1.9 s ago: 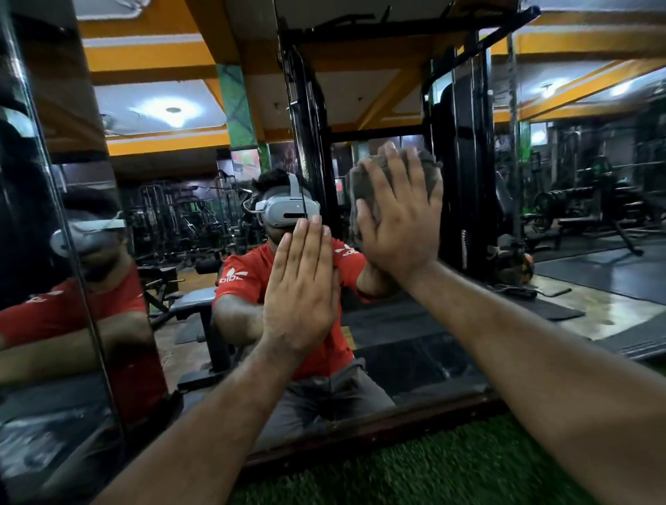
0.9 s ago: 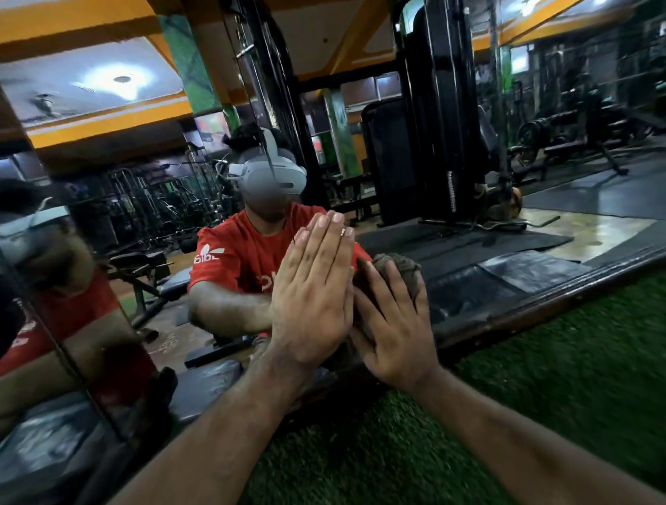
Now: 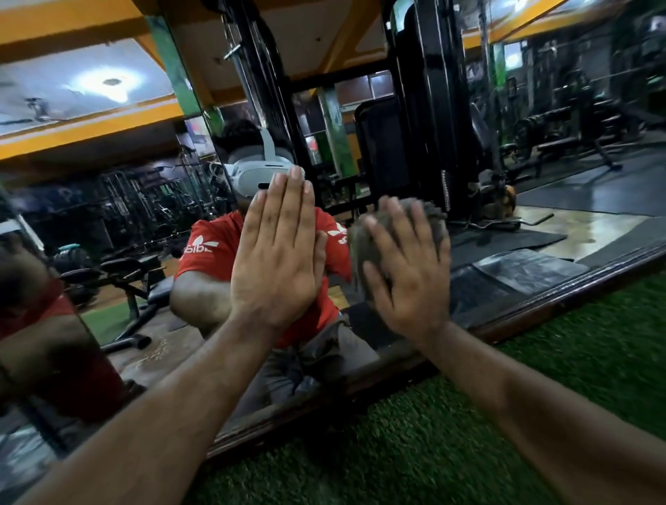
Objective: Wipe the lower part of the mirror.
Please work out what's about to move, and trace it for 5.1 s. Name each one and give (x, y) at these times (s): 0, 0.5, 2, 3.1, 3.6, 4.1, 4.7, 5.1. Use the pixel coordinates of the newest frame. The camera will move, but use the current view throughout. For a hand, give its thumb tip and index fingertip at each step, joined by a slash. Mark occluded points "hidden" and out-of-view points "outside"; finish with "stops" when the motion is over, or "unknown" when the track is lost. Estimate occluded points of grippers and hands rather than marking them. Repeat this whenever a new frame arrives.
dark grey cleaning cloth: (398, 239) (341, 127) (419, 275) (399, 154) (420, 254) (427, 298) (448, 247) (414, 183)
left hand: (319, 230)/(299, 180) (284, 172)/(263, 116) (349, 235)/(342, 187) (346, 199)/(333, 154) (353, 245)/(354, 196) (390, 268)/(396, 219) (368, 228)/(365, 179) (363, 219)/(361, 178)
right hand: (364, 258)/(368, 215) (317, 157)/(302, 112) (381, 289)/(394, 246) (364, 177)/(372, 126) (392, 266)/(418, 225) (392, 319)/(414, 274) (426, 245)/(443, 210) (380, 203)/(375, 161)

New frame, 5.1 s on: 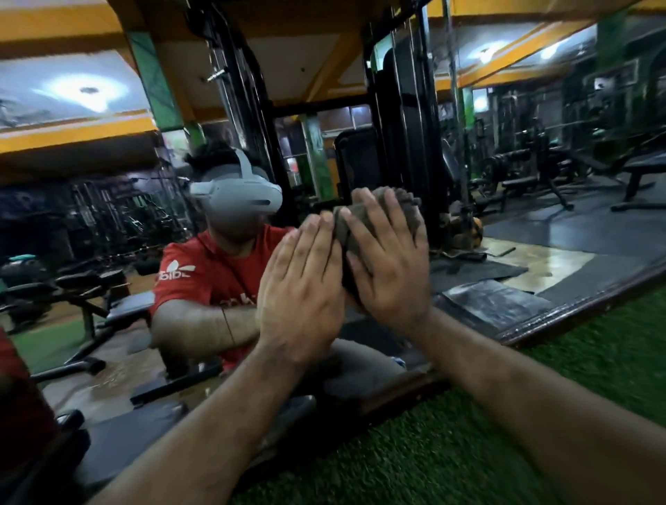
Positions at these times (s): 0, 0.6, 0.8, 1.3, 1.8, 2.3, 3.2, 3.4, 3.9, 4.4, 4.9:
dark grey cleaning cloth: (380, 229) (377, 172) (389, 187) (416, 262) (433, 322) (430, 269) (455, 182) (445, 220) (452, 305) (462, 285) (470, 191)
left hand: (330, 262)/(329, 221) (308, 206)/(298, 155) (334, 220)/(327, 174) (346, 268)/(348, 223) (389, 299)/(395, 253) (382, 244)/(372, 195) (387, 222)/(385, 176) (394, 227)/(397, 187) (414, 268)/(416, 221) (431, 259)/(430, 211) (403, 208)/(400, 160)
right hand: (347, 247)/(344, 206) (357, 201)/(348, 157) (363, 204)/(368, 159) (392, 261)/(420, 228) (417, 323)/(441, 291) (406, 286)/(411, 248) (429, 188)/(436, 148) (411, 246)/(415, 200) (417, 318)/(433, 279) (433, 295)/(448, 257) (444, 191)/(457, 154)

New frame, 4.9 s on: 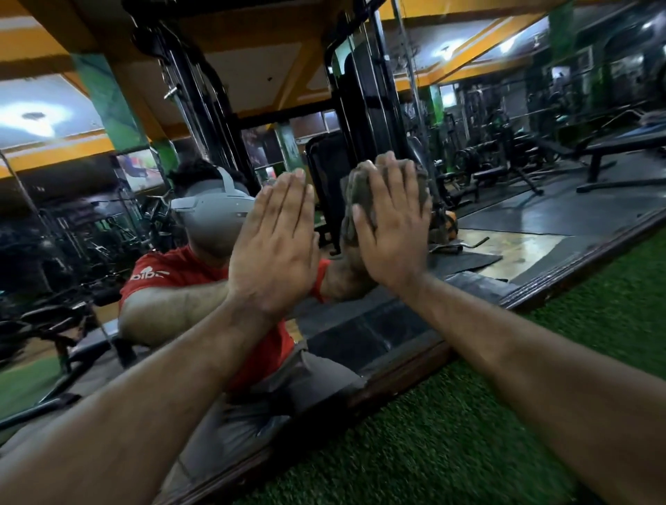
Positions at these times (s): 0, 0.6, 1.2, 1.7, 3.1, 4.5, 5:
dark grey cleaning cloth: (385, 200) (360, 158) (369, 264) (401, 318) (379, 167) (447, 287) (480, 281)
left hand: (311, 226)/(301, 177) (309, 232)/(302, 182) (308, 271)/(309, 229) (354, 314)/(358, 275) (339, 214)/(329, 166) (418, 277)/(417, 242) (429, 274)/(428, 234)
right hand: (358, 203)/(368, 163) (329, 164)/(339, 120) (341, 290)/(347, 242) (376, 349)/(377, 308) (355, 191)/(350, 149) (424, 293)/(447, 265) (469, 280)/(491, 261)

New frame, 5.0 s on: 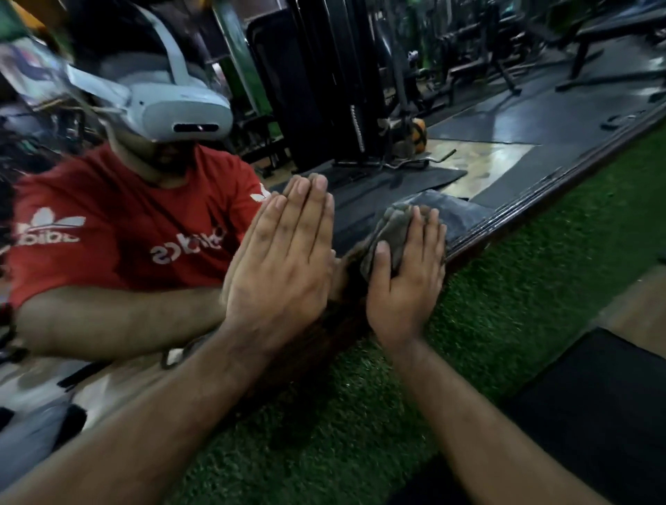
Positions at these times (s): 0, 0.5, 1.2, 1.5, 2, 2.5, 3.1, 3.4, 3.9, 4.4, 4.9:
dark grey cleaning cloth: (401, 239) (356, 206) outside (358, 16) (366, 159) (413, 230) (425, 227) (424, 207) (409, 101) outside (421, 93)
left hand: (323, 242)/(316, 184) (287, 199)/(261, 135) (230, 115)/(173, 18) (236, 120)/(202, 23) (298, 172)/(286, 102) (373, 209)/(378, 148) (375, 200)/(370, 139) (378, 185)/(375, 127) (358, 142)/(345, 66) (327, 51)/outside (356, 113)/(350, 41)
right hand: (385, 240)/(419, 210) (318, 236)/(321, 180) outside (309, 21)/outside (328, 209)/(327, 141) (377, 261)/(386, 210) (402, 243)/(415, 197) (392, 229)/(403, 176) (378, 121)/(398, 57) outside (389, 117)/(414, 43)

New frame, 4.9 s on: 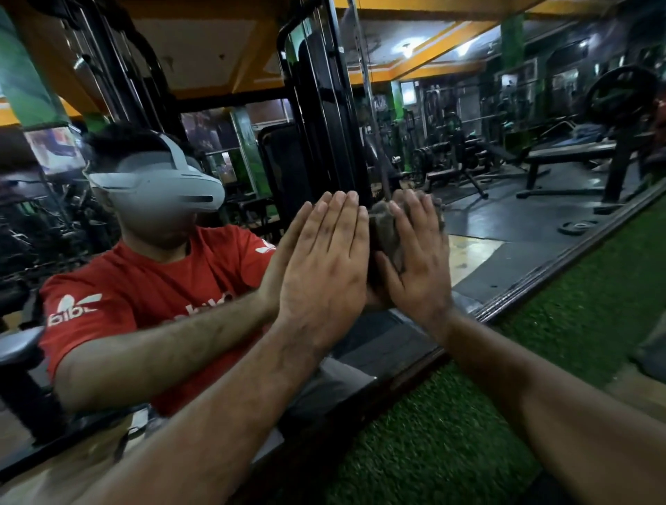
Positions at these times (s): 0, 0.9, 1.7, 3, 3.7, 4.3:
dark grey cleaning cloth: (404, 231) (428, 305) (427, 259) (440, 253) (453, 255) (446, 179)
left hand: (356, 250)/(353, 201) (396, 302)/(393, 261) (405, 260)/(398, 208) (401, 252)/(401, 208) (420, 262)/(420, 221) (416, 223)/(416, 177)
right hand: (380, 245)/(398, 198) (418, 306)/(445, 282) (415, 265)/(429, 234) (422, 267)/(440, 225) (432, 269)/(445, 233) (425, 193)/(430, 152)

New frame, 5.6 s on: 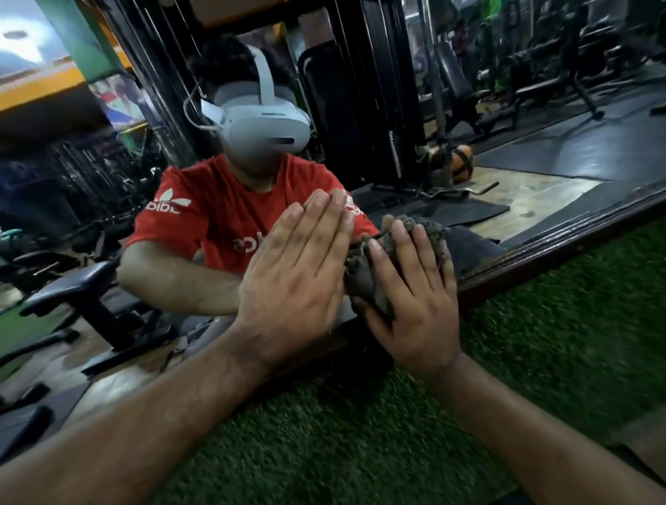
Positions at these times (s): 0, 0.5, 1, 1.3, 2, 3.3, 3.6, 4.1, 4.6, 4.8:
dark grey cleaning cloth: (396, 260) (443, 181) (413, 132) (393, 103) (459, 60) (537, 213) (546, 149) (510, 41) outside outside
left hand: (337, 255)/(338, 201) (339, 213)/(334, 151) (333, 172)/(324, 115) (324, 131)/(302, 65) (349, 139)/(352, 76) (433, 201)/(447, 138) (449, 186)/(461, 115) (450, 116)/(449, 32) (410, 21)/outside (423, 32)/outside
right hand: (360, 289)/(378, 238) (410, 188)/(444, 137) (394, 140)/(401, 83) (371, 133)/(368, 78) (426, 93)/(455, 7) (522, 211)/(562, 187) (534, 146)/(577, 112) (478, 69)/outside outside outside

